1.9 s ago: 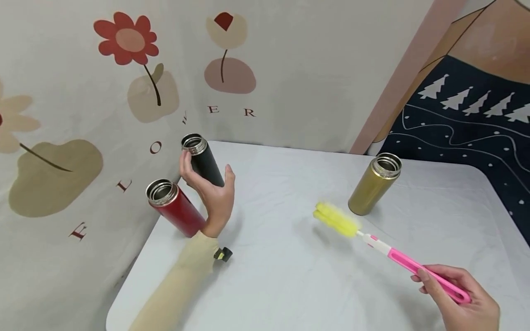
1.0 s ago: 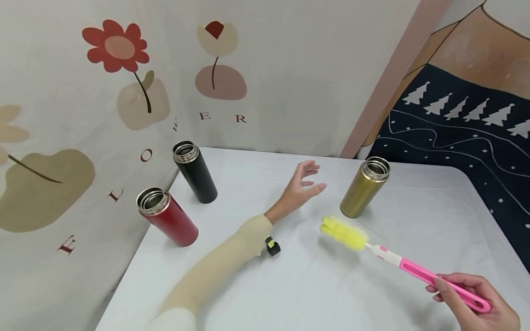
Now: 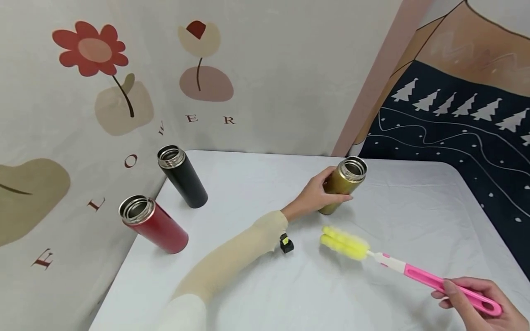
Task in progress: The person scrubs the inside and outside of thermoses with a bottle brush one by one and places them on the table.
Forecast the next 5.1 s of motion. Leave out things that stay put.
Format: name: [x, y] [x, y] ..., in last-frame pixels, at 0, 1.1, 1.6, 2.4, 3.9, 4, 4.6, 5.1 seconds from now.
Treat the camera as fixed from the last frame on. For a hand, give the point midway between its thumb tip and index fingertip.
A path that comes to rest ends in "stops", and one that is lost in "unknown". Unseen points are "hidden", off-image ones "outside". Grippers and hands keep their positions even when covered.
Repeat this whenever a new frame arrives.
gold thermos: [342, 186] [260, 226] [258, 237] [251, 241] [239, 246] [241, 247] [242, 241] [249, 246]
pink bottle brush with yellow sponge head: [404, 268] [392, 257] [392, 255] [348, 246] [342, 255] [348, 253] [357, 248] [326, 251]
left hand: [340, 185] [265, 226] [265, 239] [259, 241] [246, 246] [247, 246] [250, 242] [257, 246]
right hand: [446, 281] [438, 264] [438, 257] [382, 245] [380, 252] [387, 250] [399, 241] [358, 249]

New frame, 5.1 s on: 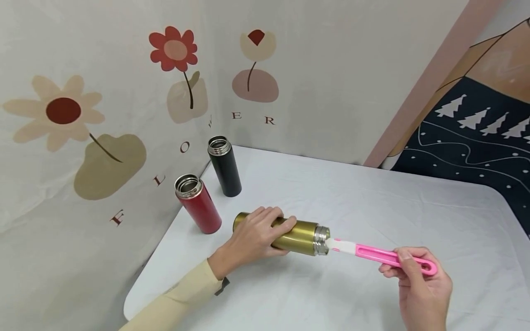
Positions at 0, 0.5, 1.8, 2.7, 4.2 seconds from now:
pink bottle brush with yellow sponge head: [355, 249] [341, 249] [373, 248] [362, 257] [366, 252]
left hand: [288, 236] [290, 238] [282, 232] [285, 242] [273, 227]
right hand: [389, 251] [375, 249] [419, 244] [396, 256] [404, 249]

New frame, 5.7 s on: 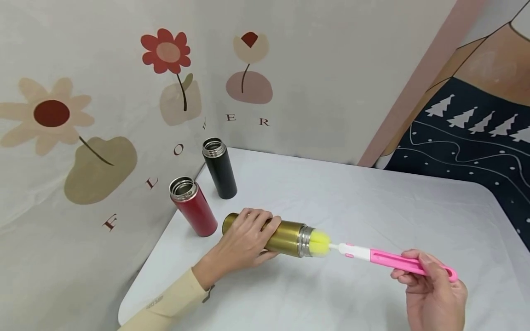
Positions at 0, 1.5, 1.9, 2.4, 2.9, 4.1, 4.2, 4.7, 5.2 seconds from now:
gold thermos: [268, 234] [278, 243] [271, 242] [265, 241] [259, 229] [276, 242] [275, 242] [270, 239] [263, 233]
pink bottle brush with yellow sponge head: [370, 255] [324, 250] [333, 255] [368, 259] [357, 252] [319, 252] [321, 252] [350, 254] [363, 253]
left hand: [273, 237] [283, 244] [278, 244] [275, 243] [270, 231] [286, 245] [285, 242] [282, 242] [278, 235]
right hand: [410, 249] [355, 246] [365, 255] [410, 254] [395, 247] [349, 250] [352, 250] [385, 250] [400, 250]

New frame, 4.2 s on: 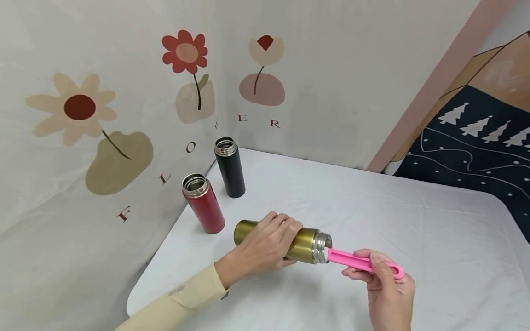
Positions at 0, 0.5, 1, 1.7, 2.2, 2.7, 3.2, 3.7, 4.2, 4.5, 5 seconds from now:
gold thermos: [283, 242] [278, 239] [271, 233] [275, 233] [277, 239] [276, 237] [270, 234] [274, 235] [279, 240] [277, 240] [275, 243]
pink bottle brush with yellow sponge head: [329, 254] [358, 258] [372, 257] [352, 252] [327, 256] [358, 256] [368, 258] [367, 257] [338, 255] [327, 251] [342, 256]
left hand: [293, 243] [290, 242] [287, 236] [289, 239] [288, 241] [286, 242] [285, 235] [289, 239] [290, 245] stops
right hand: [360, 254] [394, 254] [409, 255] [385, 251] [357, 259] [392, 257] [405, 260] [403, 257] [373, 253] [357, 253] [372, 254]

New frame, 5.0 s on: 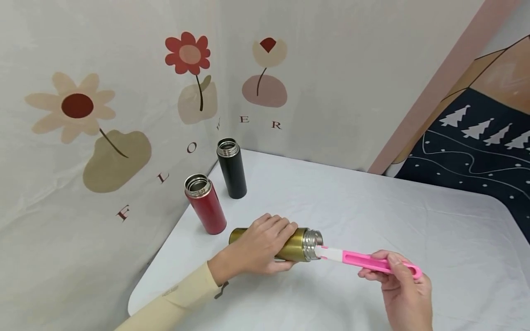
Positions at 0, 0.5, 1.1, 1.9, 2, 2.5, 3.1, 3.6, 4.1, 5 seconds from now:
gold thermos: [277, 244] [270, 241] [259, 234] [266, 236] [265, 235] [265, 234] [264, 234] [264, 235] [263, 238] [270, 249]
pink bottle brush with yellow sponge head: [343, 257] [370, 258] [377, 249] [387, 237] [387, 239] [389, 251] [392, 265] [392, 262] [394, 260] [397, 250]
left hand: [290, 246] [285, 245] [274, 238] [280, 239] [280, 238] [279, 238] [278, 236] [277, 237] [276, 240] [283, 253]
right hand: [372, 255] [409, 254] unknown

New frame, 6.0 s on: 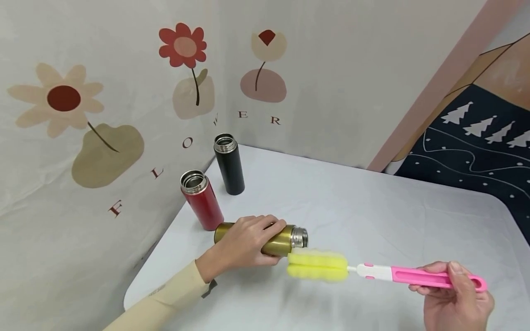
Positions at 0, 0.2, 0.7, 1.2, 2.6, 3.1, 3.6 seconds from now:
gold thermos: [262, 238] [263, 239] [265, 239] [269, 246] [288, 248] [300, 239] [299, 229]
pink bottle brush with yellow sponge head: [390, 273] [392, 276] [396, 267] [398, 254] [398, 261] [368, 250] [341, 250]
left hand: [276, 241] [277, 241] [278, 241] [281, 247] [297, 234] [281, 209] [274, 199]
right hand: [435, 261] [436, 263] [443, 258] [448, 252] [445, 267] [406, 260] [355, 266]

